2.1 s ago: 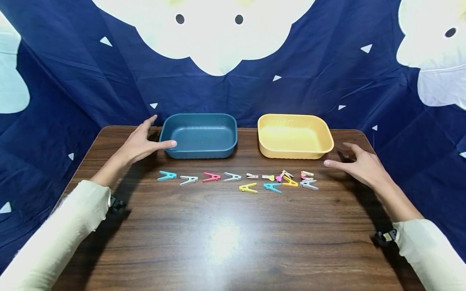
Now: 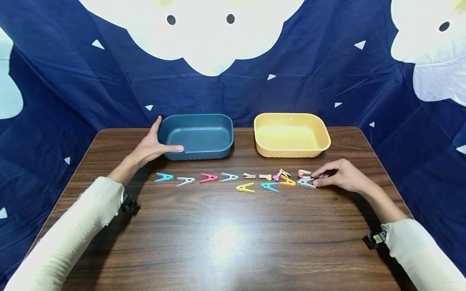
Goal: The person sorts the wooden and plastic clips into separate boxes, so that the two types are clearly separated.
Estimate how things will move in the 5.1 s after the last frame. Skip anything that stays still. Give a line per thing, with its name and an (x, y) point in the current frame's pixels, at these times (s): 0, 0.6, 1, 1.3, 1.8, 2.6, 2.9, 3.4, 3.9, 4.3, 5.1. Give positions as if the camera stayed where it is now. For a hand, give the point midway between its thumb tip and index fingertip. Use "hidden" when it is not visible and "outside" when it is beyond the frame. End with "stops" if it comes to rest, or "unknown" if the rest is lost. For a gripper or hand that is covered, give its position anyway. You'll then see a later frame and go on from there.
pale blue plastic clip: (306, 183) (306, 183) (306, 180) (306, 178) (304, 171) (298, 153) (295, 145) (287, 134) (277, 129) (271, 126) (258, 121)
right hand: (308, 182) (307, 181) (307, 178) (307, 176) (306, 170) (300, 152) (297, 143) (289, 133) (279, 127) (274, 125) (260, 120)

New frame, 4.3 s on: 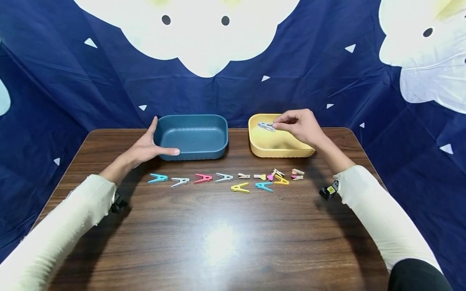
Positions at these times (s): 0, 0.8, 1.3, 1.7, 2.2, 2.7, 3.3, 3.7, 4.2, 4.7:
pale blue plastic clip: (266, 127) (252, 122) (240, 122) (229, 122) (217, 118) (208, 118) (204, 136) stops
right hand: (268, 125) (255, 120) (241, 120) (230, 120) (218, 116) (208, 116) (204, 117) (214, 117) (226, 120) (238, 124)

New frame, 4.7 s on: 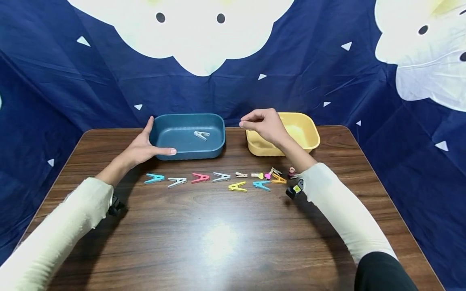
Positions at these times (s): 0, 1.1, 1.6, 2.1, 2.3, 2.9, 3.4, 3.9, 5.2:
right hand: (234, 123) (258, 137) (271, 140) (278, 153) (279, 158) (282, 173) (285, 181) (281, 182) (276, 175)

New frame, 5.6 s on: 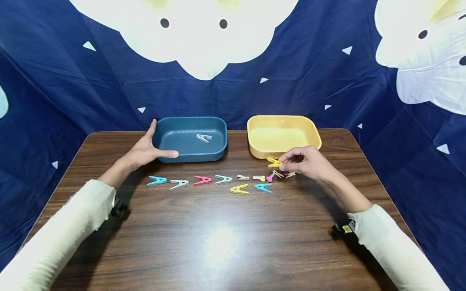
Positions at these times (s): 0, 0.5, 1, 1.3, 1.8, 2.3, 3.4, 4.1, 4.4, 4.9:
orange-yellow plastic clip: (275, 163) (270, 151) (262, 142) (260, 135) (248, 127) (238, 125) (215, 122) (217, 134) stops
right hand: (275, 166) (269, 155) (262, 145) (259, 137) (248, 130) (237, 127) (213, 124) (210, 124) (214, 126) (220, 127)

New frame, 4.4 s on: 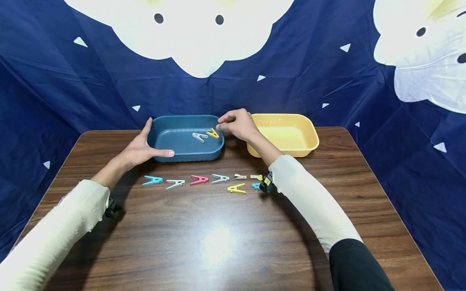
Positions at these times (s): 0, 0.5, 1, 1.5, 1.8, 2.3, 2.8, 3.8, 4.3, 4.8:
right hand: (211, 125) (216, 125) (225, 134) (233, 143) (238, 147) (245, 155) (254, 168) (261, 182) (262, 185) (260, 186)

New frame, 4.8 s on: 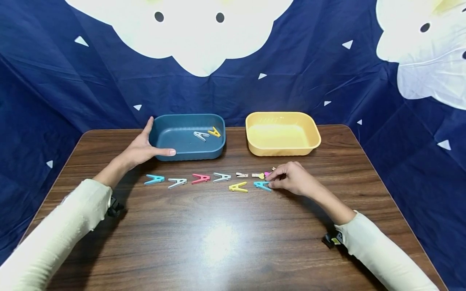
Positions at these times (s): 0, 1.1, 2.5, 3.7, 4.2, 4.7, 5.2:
turquoise plastic clip: (262, 185) (260, 182) (243, 143) (224, 123) (214, 120) (199, 120) (186, 120)
right hand: (262, 185) (261, 180) (244, 143) (225, 123) (214, 121) (199, 121) (186, 122)

